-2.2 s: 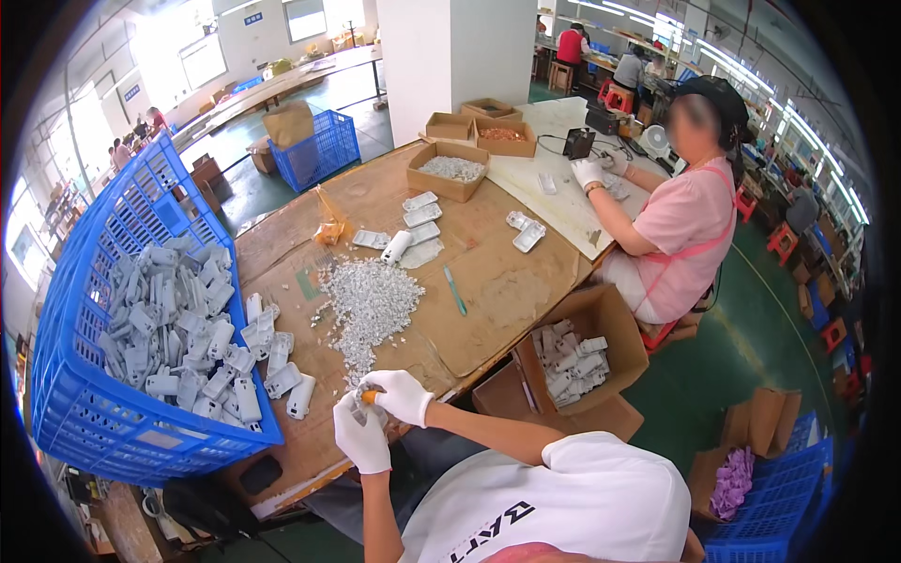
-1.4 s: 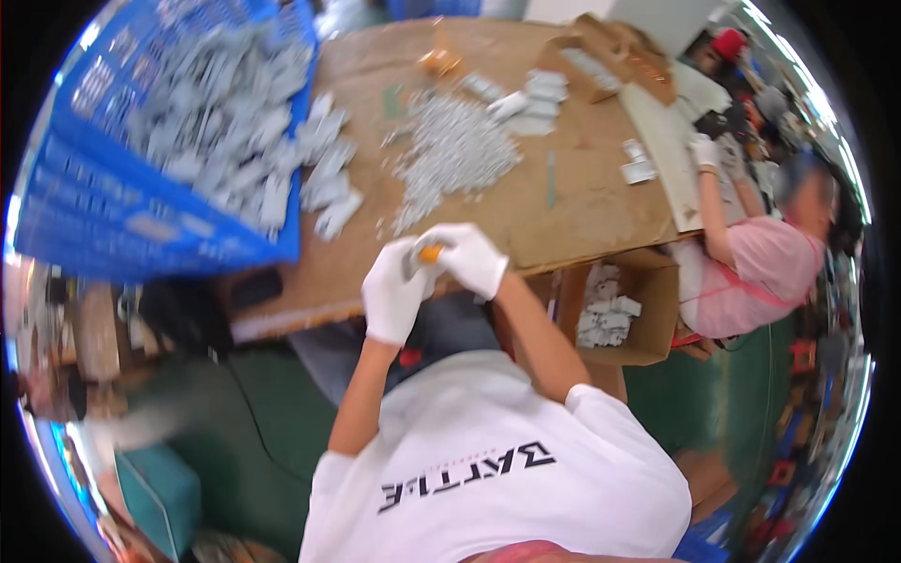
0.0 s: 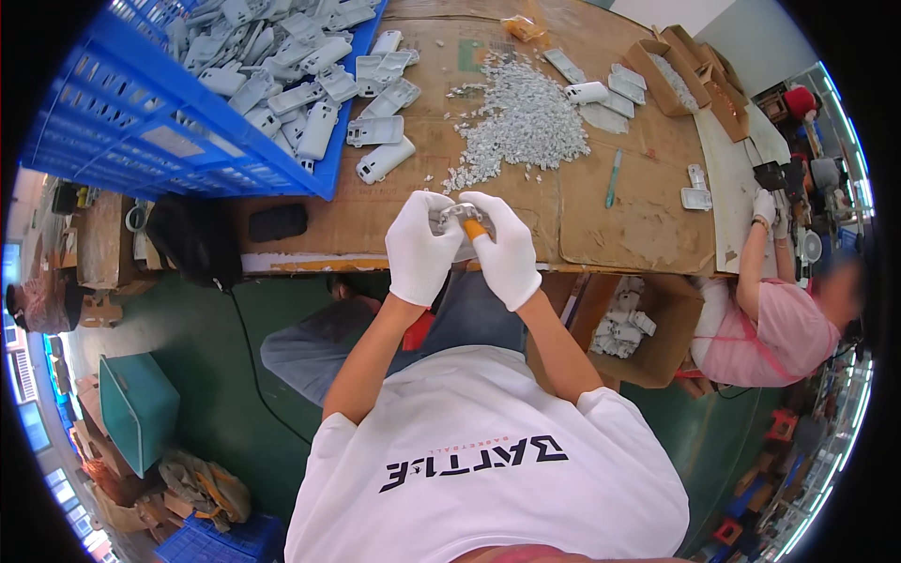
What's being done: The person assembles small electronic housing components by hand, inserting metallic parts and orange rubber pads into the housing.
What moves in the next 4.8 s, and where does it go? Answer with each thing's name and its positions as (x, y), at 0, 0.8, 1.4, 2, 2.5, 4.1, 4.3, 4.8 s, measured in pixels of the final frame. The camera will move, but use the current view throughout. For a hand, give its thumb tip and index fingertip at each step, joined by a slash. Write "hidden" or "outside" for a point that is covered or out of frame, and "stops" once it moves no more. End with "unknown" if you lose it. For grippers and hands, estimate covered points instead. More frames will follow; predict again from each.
white plastic housing shell: (458, 225) (465, 206) (487, 202) (530, 207) (525, 215) (698, 175) stops
left hand: (450, 217)/(446, 208) (469, 199)/(459, 193) (484, 205)/(478, 186) (535, 203)/(534, 184) (527, 211)/(528, 192) (397, 169)/(385, 159) (393, 166)/(387, 157) (400, 162)/(403, 157)
right hand: (476, 226)/(469, 200) (480, 233)/(483, 202) (497, 228)/(498, 202) (541, 239)/(549, 210) (530, 251)/(541, 218) (532, 189)/(536, 178) (537, 187)/(538, 180) (552, 192)/(546, 183)

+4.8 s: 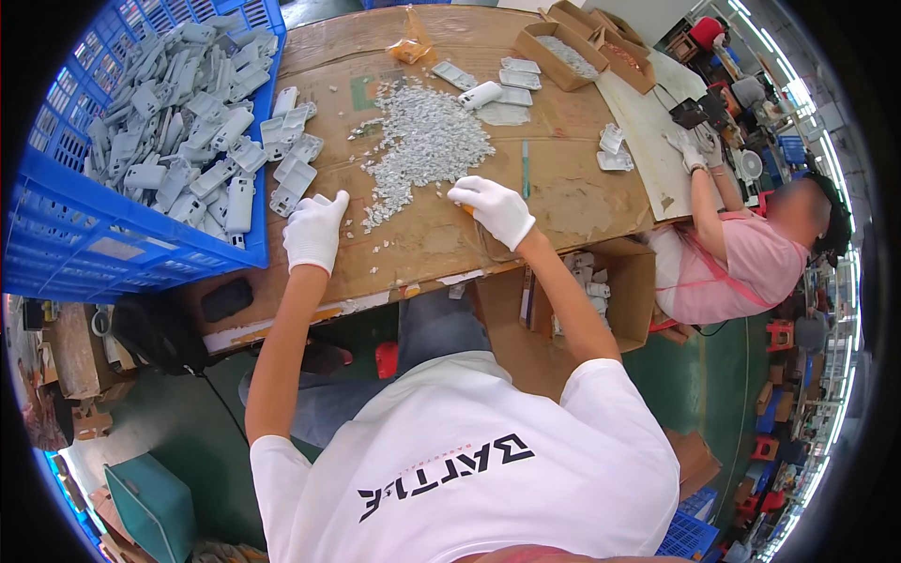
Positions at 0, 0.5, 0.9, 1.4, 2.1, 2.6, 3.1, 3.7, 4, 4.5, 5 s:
white plastic housing shell: (315, 208) (309, 203) (314, 217) (358, 265) (373, 271) (371, 265) (365, 267) (372, 274) (368, 272) (369, 271) (374, 265)
left hand: (321, 213)/(323, 208) (324, 204)/(330, 199) (308, 200)/(300, 196) (364, 264)/(347, 229) (377, 274)/(369, 259) (379, 271)/(369, 247) (371, 271)/(361, 247) (368, 272)/(367, 262) (354, 265)/(357, 255) (374, 285)/(356, 249) (378, 284)/(363, 250)
right hand: (469, 200)/(460, 193) (462, 206)/(463, 197) (448, 225)/(446, 211) (389, 255)/(379, 241) (389, 262)/(370, 252) (383, 265)/(369, 239) (378, 262)/(364, 248) (389, 269)/(380, 253) (381, 291)/(375, 252) (376, 306)/(364, 272) (378, 303)/(367, 267)

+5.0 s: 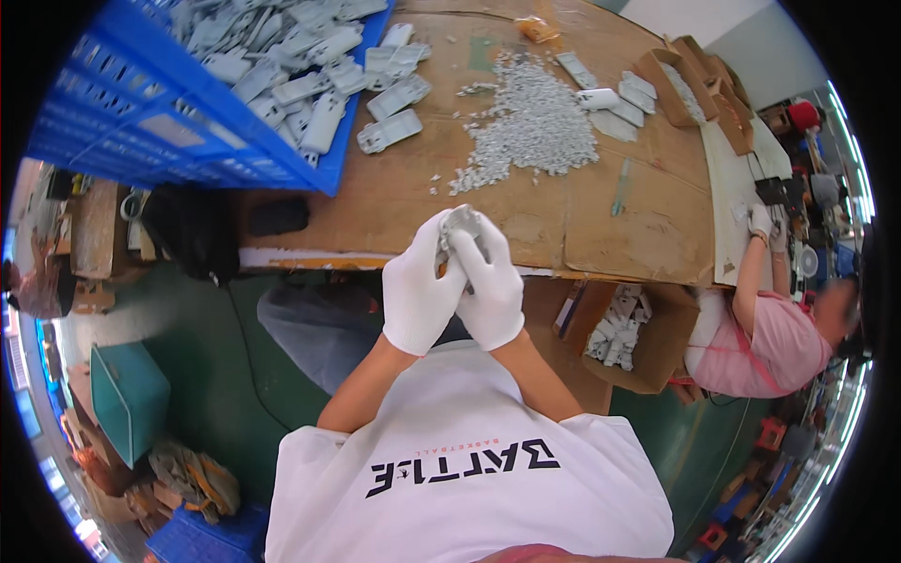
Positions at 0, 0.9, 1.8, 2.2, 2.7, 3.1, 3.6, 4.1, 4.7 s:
white plastic housing shell: (460, 231) (707, 204) stops
white plastic housing shell: (389, 131) (391, 154) (396, 162) (422, 208) (467, 215) (487, 228) (493, 235) (491, 228) (493, 218)
left hand: (456, 251)/(452, 211) (402, 175)/(390, 169) (378, 159)/(375, 136) (413, 210)/(426, 163) (462, 216)/(466, 184) (481, 236)/(488, 207) (482, 220)/(483, 203) (487, 233)/(488, 200) (480, 228)/(481, 186)
right hand: (445, 269)/(451, 231) (549, 198)/(556, 182) (551, 195)/(546, 184) (529, 205)/(524, 200) (479, 221)/(476, 206) (493, 226)/(491, 199) (505, 232)/(512, 201) (487, 262)/(499, 221) (481, 269)/(482, 217)

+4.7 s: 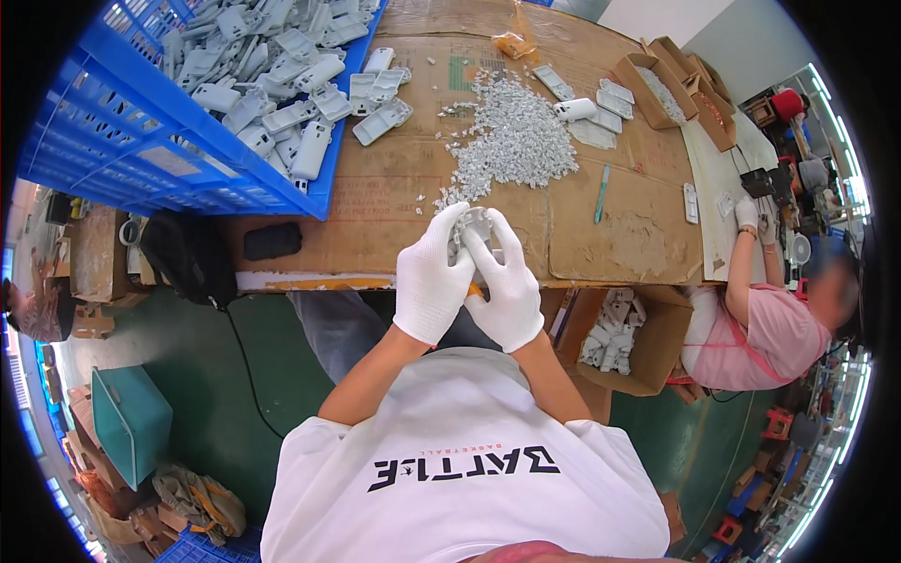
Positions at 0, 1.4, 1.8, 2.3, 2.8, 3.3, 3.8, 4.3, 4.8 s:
white plastic housing shell: (474, 235) (634, 198) (680, 204) stops
white plastic housing shell: (381, 121) (381, 121) (379, 114) (398, 192) (399, 186) (392, 204) (431, 215) (466, 219) (472, 223)
left hand: (464, 245)/(462, 205) (438, 165)/(428, 133) (379, 131)/(369, 126) (408, 181)/(408, 191) (403, 186)/(388, 167) (396, 200)/(388, 178) (437, 212)/(433, 192) (468, 222)/(467, 204) (469, 213)/(467, 203)
right hand: (468, 285)/(465, 235) (622, 218)/(632, 203) (560, 198)/(551, 178) (540, 192)/(539, 190) (534, 174)/(534, 173) (474, 187)/(474, 177) (451, 198)/(449, 186) (478, 207)/(466, 182) (482, 213)/(472, 192)

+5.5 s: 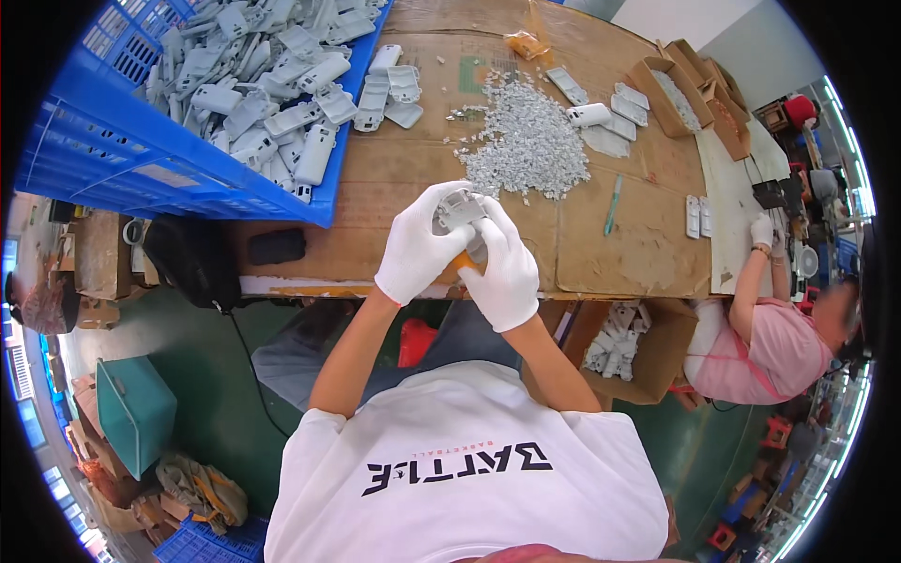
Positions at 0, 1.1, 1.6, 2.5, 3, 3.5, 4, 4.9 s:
white plastic housing shell: (463, 221) (485, 210) (528, 220) (700, 216) stops
white plastic housing shell: (404, 91) (404, 91) (404, 91) (403, 118) (409, 152) (403, 213) (411, 218) (414, 238)
white plastic housing shell: (370, 104) (370, 104) (370, 104) (370, 121) (367, 143) stops
white plastic housing shell: (403, 114) (403, 114) (403, 114) (393, 142) stops
left hand: (463, 223)/(466, 188) (489, 217)/(491, 187) (527, 230)/(523, 191) (402, 157)/(390, 145) (392, 174)/(381, 168) (360, 192)/(379, 186) (404, 216)/(406, 197) (409, 242)/(400, 201)
right hand: (462, 253)/(479, 217) (478, 245)/(493, 207) (526, 241)/(544, 209) (561, 204)/(562, 199) (585, 217)/(590, 206) (679, 219)/(684, 218) (534, 237)/(532, 227) (543, 224)/(548, 211)

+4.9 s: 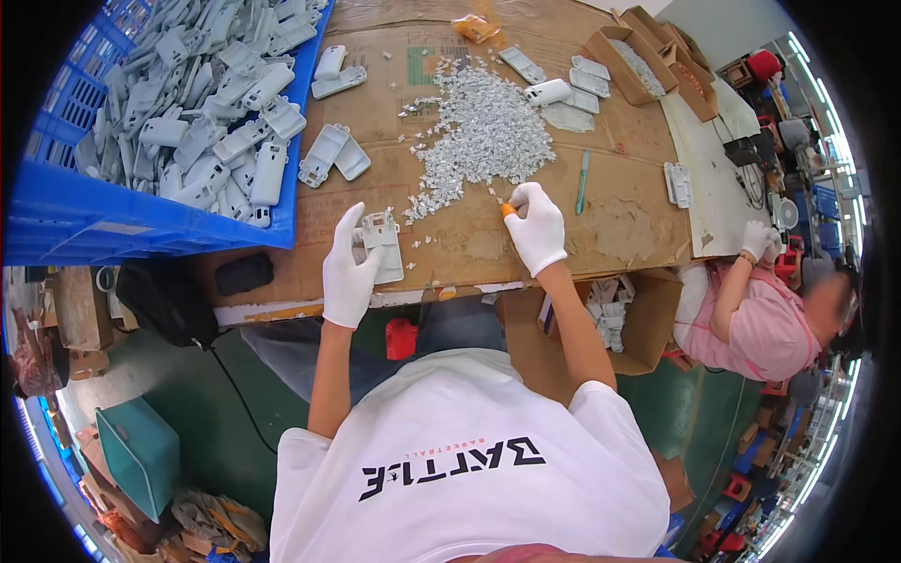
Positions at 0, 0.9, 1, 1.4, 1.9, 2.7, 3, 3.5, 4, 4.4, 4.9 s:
white plastic housing shell: (381, 246) (422, 252) (429, 254) (418, 258) (427, 253) (447, 240) (455, 239) (446, 248) (458, 243) (553, 201) (679, 181)
left hand: (378, 250)/(363, 209) (414, 250)/(404, 216) (420, 250)/(411, 217) (420, 255)/(415, 227) (425, 261)/(421, 238) (434, 224)/(430, 214) (451, 238)/(453, 213) (443, 254)/(439, 216) (453, 250)/(451, 213) (487, 231)/(476, 180) (330, 149)/(330, 126)
right hand: (513, 211)/(517, 198) (505, 211)/(503, 199) (477, 223)/(473, 209) (432, 242)/(430, 229) (442, 250)/(432, 232) (447, 267)/(465, 214) (449, 267)/(464, 228) (433, 280)/(449, 240) (441, 277)/(460, 235) (553, 226)/(561, 204) (642, 171)/(653, 162)

